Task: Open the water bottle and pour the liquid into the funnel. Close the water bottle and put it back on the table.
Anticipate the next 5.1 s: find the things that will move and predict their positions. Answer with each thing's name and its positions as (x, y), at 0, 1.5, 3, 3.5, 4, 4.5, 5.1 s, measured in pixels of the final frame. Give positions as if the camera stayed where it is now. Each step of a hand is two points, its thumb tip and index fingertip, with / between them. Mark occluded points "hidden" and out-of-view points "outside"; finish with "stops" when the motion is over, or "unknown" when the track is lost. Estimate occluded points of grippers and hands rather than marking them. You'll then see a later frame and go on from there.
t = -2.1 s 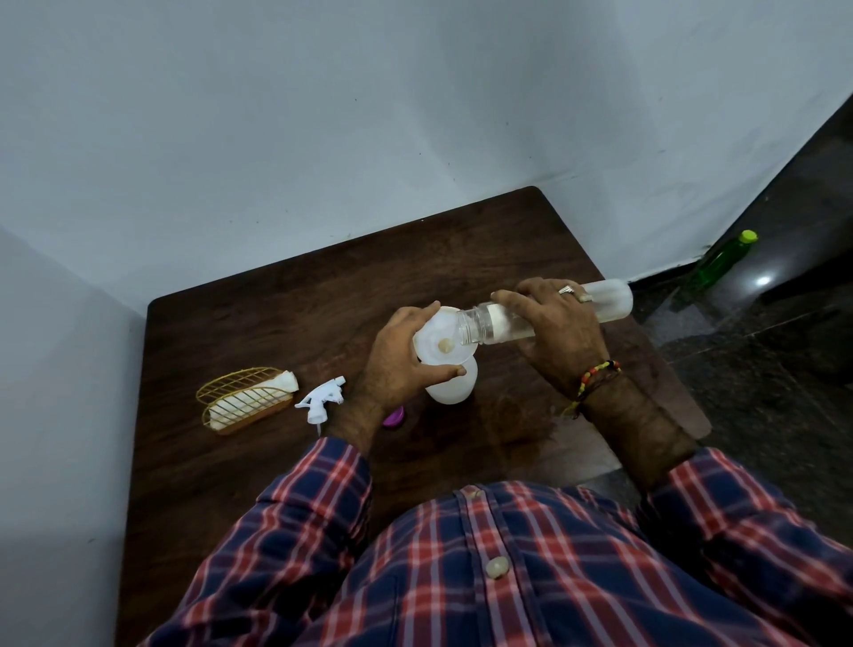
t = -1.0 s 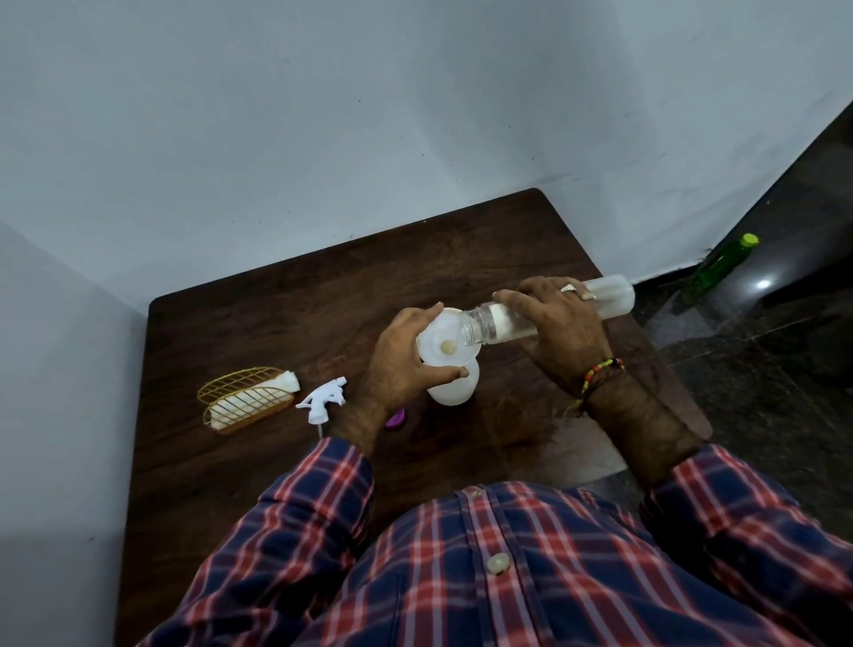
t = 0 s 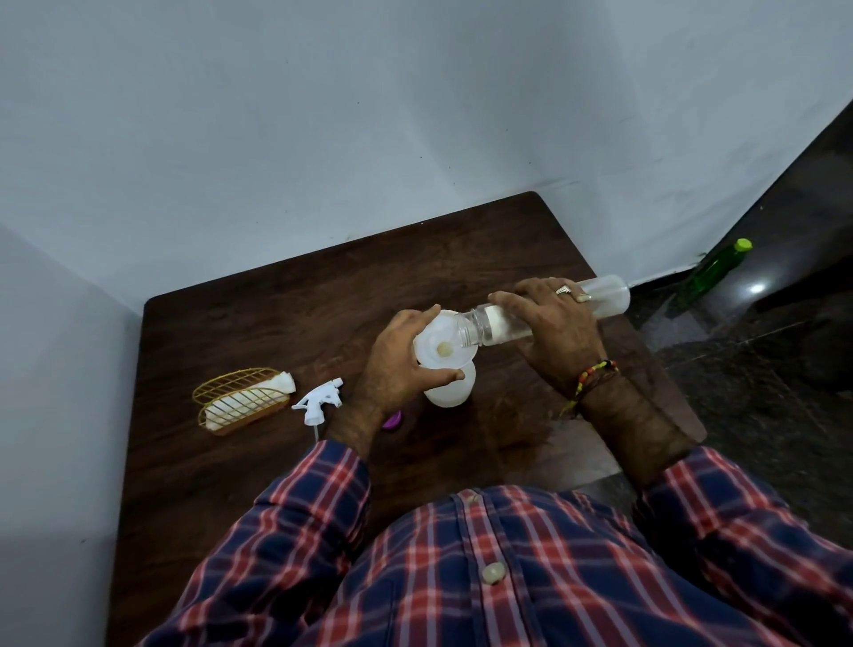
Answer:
clear water bottle: (546, 311) (526, 325) (536, 335) (502, 323) (497, 302) (507, 306) (529, 331)
purple bottle cap: (391, 420) (391, 420) (383, 393) (373, 274) (447, 229) (466, 260) (509, 241)
left hand: (463, 374)/(436, 304) (467, 376)/(430, 294) (397, 404)/(381, 370) (404, 267)/(358, 249) (448, 245)/(425, 211) (469, 269)/(448, 231) (478, 253)/(468, 211)
right hand: (522, 334)/(499, 297) (496, 341)/(511, 295) (504, 334)/(524, 302) (463, 325)/(493, 277) (461, 321)/(494, 263) (465, 316)/(498, 256) (475, 317)/(499, 262)

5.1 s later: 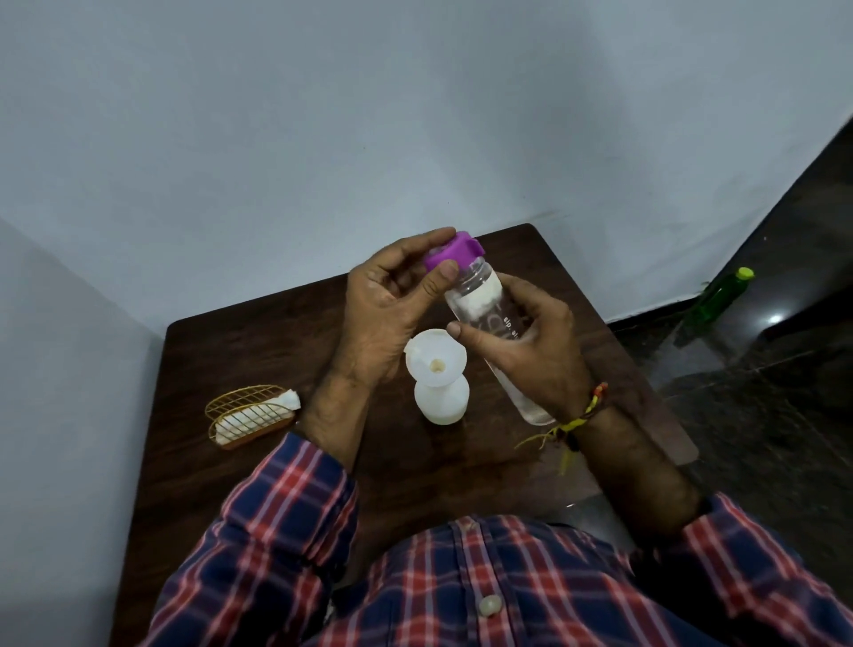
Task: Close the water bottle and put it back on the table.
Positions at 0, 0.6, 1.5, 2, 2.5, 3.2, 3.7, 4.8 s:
clear water bottle: (501, 340) (516, 339) (492, 325) (482, 330) (482, 319) (479, 324) (480, 331) (478, 332)
purple bottle cap: (454, 253) (500, 228) (454, 231) (443, 239) (441, 232) (436, 234) (435, 237) (431, 240)
left hand: (452, 270)/(444, 236) (472, 232)/(483, 218) (442, 228)/(444, 204) (446, 235)/(411, 208) (429, 217)/(402, 197) (421, 216)/(392, 201) (443, 234)/(381, 205) (449, 241)/(379, 196)
right hand: (451, 327)/(475, 280) (484, 309)/(484, 290) (453, 304)/(457, 273) (443, 309)/(451, 280) (441, 298)/(453, 265) (436, 302)/(460, 270) stops

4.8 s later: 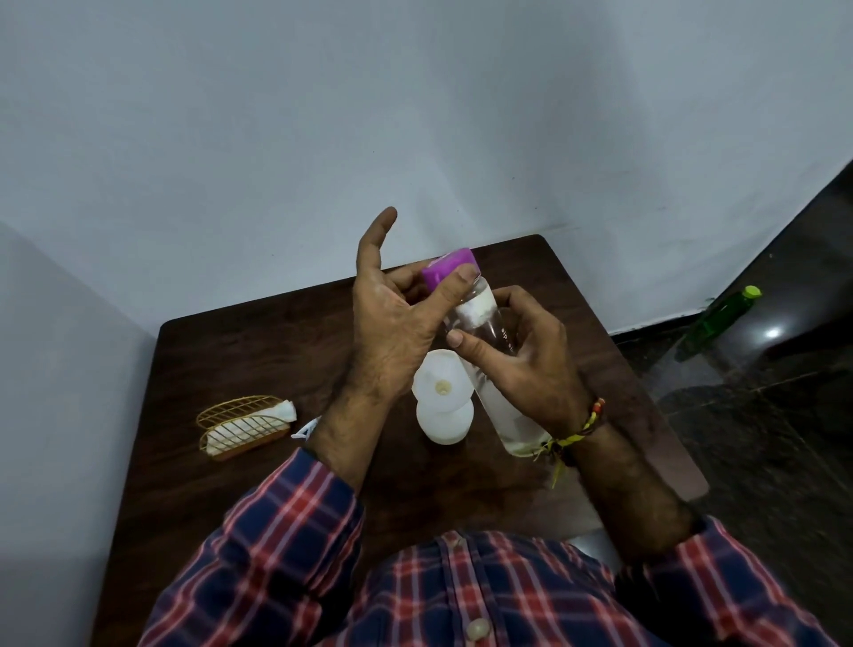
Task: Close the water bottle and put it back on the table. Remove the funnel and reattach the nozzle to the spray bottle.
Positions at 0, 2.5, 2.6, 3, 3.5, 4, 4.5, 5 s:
clear water bottle: (492, 363) hidden (209, 306) stops
purple bottle cap: (450, 269) hidden (177, 274) stops
left hand: (469, 270)/(394, 215) (261, 505)/(172, 483) (261, 504)/(169, 485) (263, 501)/(166, 485) (269, 500)/(200, 482) (331, 469)/(316, 446) (400, 498)/(384, 440) (399, 511)/(388, 440)

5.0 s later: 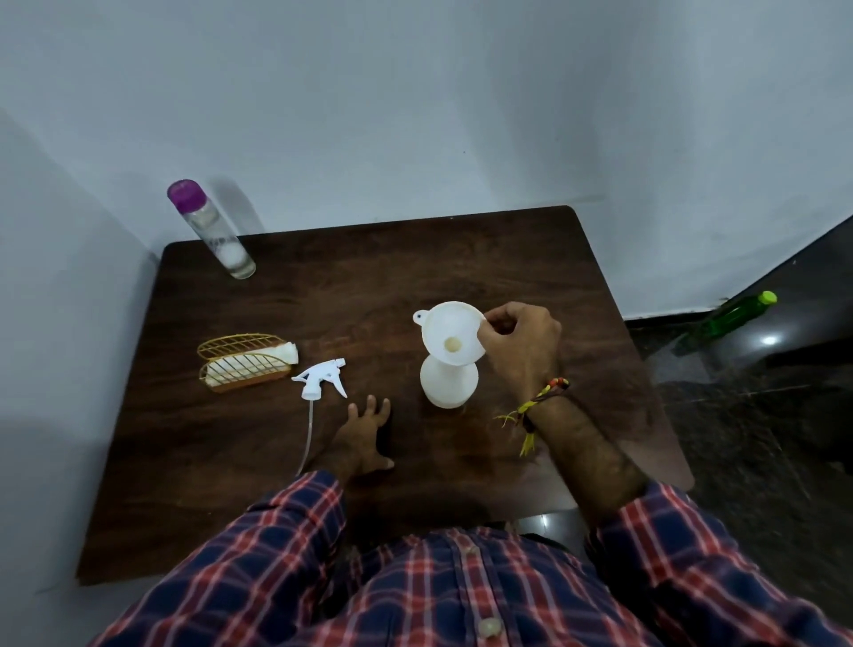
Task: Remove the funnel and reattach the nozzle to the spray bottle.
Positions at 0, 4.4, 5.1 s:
white plastic funnel: (453, 334) (330, 249) (330, 249)
white spray nozzle with tube: (320, 378) (322, 370) (390, 224)
left hand: (391, 465)/(387, 396) (250, 471)/(237, 427) (308, 419)/(297, 389)
right hand: (485, 322)/(485, 319) (287, 387)/(304, 366) (344, 228)/(386, 226)

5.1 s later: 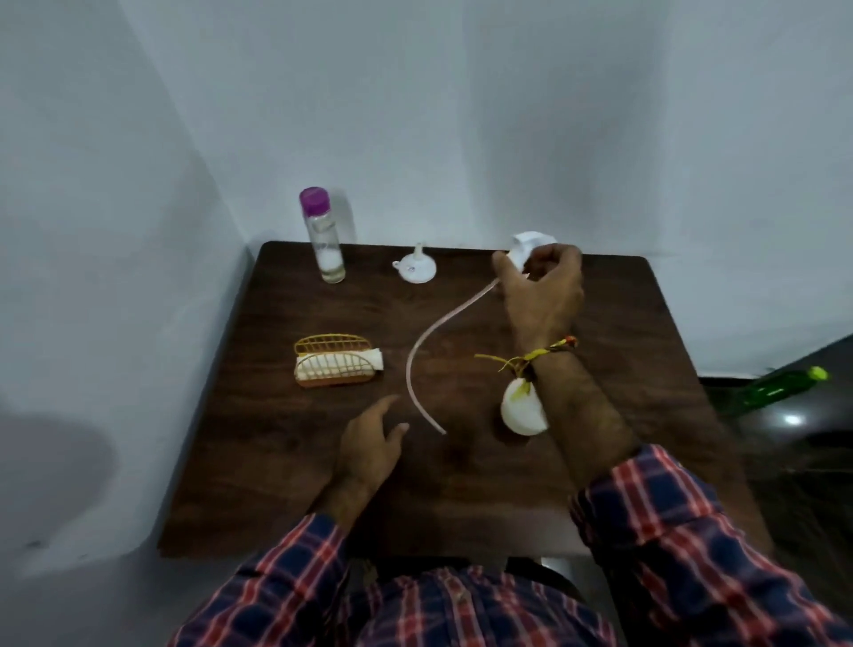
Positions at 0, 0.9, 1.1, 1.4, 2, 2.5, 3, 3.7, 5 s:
white spray nozzle with tube: (526, 252) (708, 303) (707, 306) (701, 312) (669, 311) (581, 347) (552, 368) (565, 364) (562, 366)
translucent white spray bottle: (525, 407) (545, 406) (545, 406) (543, 405) stops
left hand: (404, 424)/(393, 393) (571, 422)/(536, 367) (565, 417)/(533, 361) (562, 413)/(531, 360) (562, 414)/(533, 356) (558, 400)/(543, 377) (548, 400)/(532, 389) (569, 392)/(548, 387) (551, 413)/(556, 379)
right hand: (497, 250)/(533, 254) (696, 296)/(719, 307) (696, 300)/(716, 310) (692, 305)/(705, 314) (643, 331)/(671, 322) (578, 368)/(577, 349) (554, 387)/(544, 368) (554, 387)/(554, 375) (544, 387)/(558, 377)

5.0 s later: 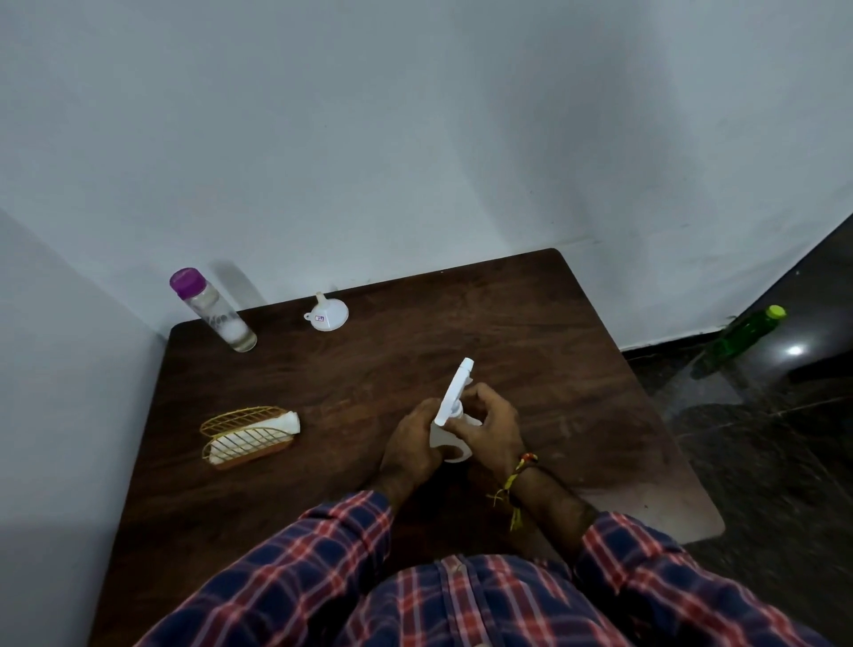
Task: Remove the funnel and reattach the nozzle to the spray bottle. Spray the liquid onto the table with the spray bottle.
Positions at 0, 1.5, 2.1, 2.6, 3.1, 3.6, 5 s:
white spray nozzle with tube: (454, 392) (454, 390) (455, 388) (493, 373) (451, 373) (430, 398) (443, 405)
translucent white spray bottle: (452, 439) (444, 432) (435, 428) (473, 458) (437, 463) (463, 495) (510, 497)
left hand: (460, 441)/(456, 405) (458, 427)/(449, 405) (454, 420)/(445, 413) (388, 469)/(378, 428) (387, 447)/(372, 402) (341, 529)/(316, 465) (365, 499)/(350, 447)
right hand: (441, 419)/(453, 404) (437, 407)/(453, 412) (427, 402)/(462, 363) (473, 365)/(461, 371) (426, 366)/(419, 374) (410, 404)/(407, 408) (412, 408)/(434, 405)

